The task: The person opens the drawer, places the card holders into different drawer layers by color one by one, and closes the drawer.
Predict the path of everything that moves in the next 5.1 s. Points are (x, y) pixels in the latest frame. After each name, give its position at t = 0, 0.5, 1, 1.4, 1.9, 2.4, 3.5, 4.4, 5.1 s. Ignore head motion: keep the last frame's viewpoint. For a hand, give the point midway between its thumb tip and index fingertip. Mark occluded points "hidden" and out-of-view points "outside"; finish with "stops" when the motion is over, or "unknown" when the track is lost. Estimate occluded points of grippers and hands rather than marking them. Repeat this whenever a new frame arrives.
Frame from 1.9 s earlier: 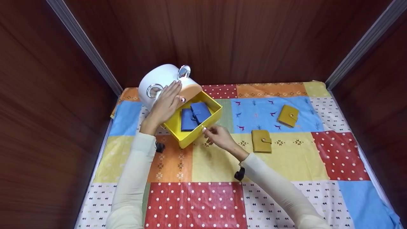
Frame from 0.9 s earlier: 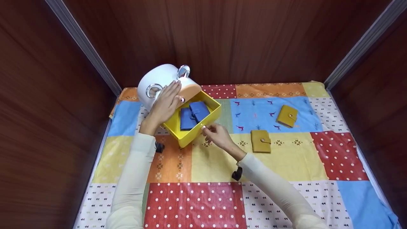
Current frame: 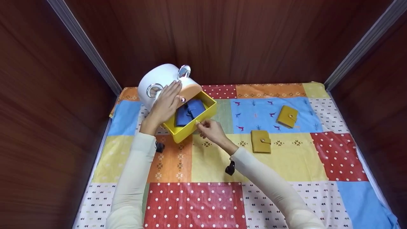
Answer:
yellow drawer: (191, 118) (190, 117) (189, 115) (187, 114) (185, 113) (184, 112) stops
right hand: (201, 124) (200, 122) (197, 119) (194, 117) (191, 115) (190, 113) (187, 111) (190, 116) (192, 119)

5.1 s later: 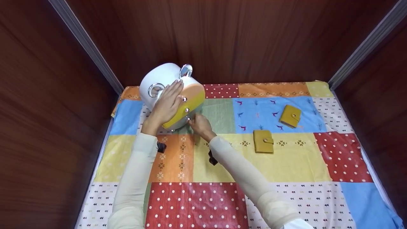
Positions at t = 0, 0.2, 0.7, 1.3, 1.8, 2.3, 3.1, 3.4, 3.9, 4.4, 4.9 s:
grey-green drawer: (184, 120) (184, 119) (184, 119) (185, 119) (186, 119) (187, 119) (190, 121) (191, 122) (192, 124) stops
right hand: (194, 119) (193, 119) (192, 118) (192, 119) (194, 121) (195, 123) (200, 127) (201, 128) (204, 131) (206, 133) (209, 133)

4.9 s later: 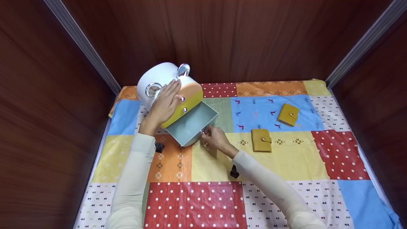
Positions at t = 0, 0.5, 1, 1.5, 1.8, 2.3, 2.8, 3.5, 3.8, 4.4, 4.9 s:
right hand: (207, 133) (208, 135) (209, 136) (208, 137) (209, 137) (213, 132) (219, 129) (228, 124) (232, 122) (240, 121) (248, 121)

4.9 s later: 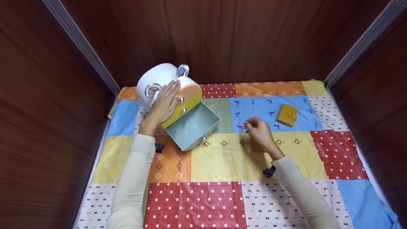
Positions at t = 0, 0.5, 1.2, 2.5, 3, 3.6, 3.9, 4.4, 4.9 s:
right hand: (248, 121) (256, 121) (266, 123) (269, 135) (268, 135) (268, 132) (268, 132) (267, 131) (265, 128)

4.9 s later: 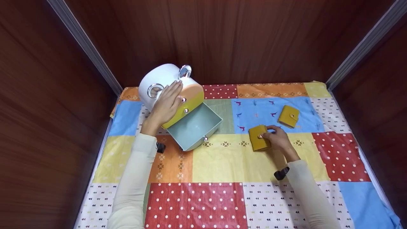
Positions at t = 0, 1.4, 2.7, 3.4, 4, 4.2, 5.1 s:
mustard yellow card holder: (259, 138) (252, 125) (240, 116) (232, 114) (225, 114) (223, 113) (213, 115)
right hand: (266, 129) (260, 117) (247, 109) (240, 106) (233, 106) (231, 106) (221, 107)

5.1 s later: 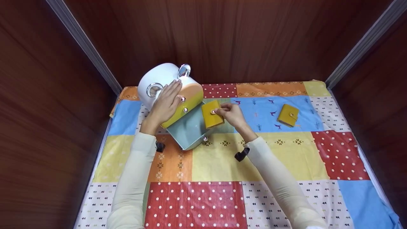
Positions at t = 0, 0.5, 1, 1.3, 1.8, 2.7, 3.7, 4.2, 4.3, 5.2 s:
mustard yellow card holder: (212, 114) (206, 116) (201, 119) (198, 121) (193, 125) (189, 129) (194, 130) stops
right hand: (220, 106) (214, 109) (208, 111) (205, 113) (199, 117) (195, 122) (200, 119) (203, 116) (205, 115) (222, 109)

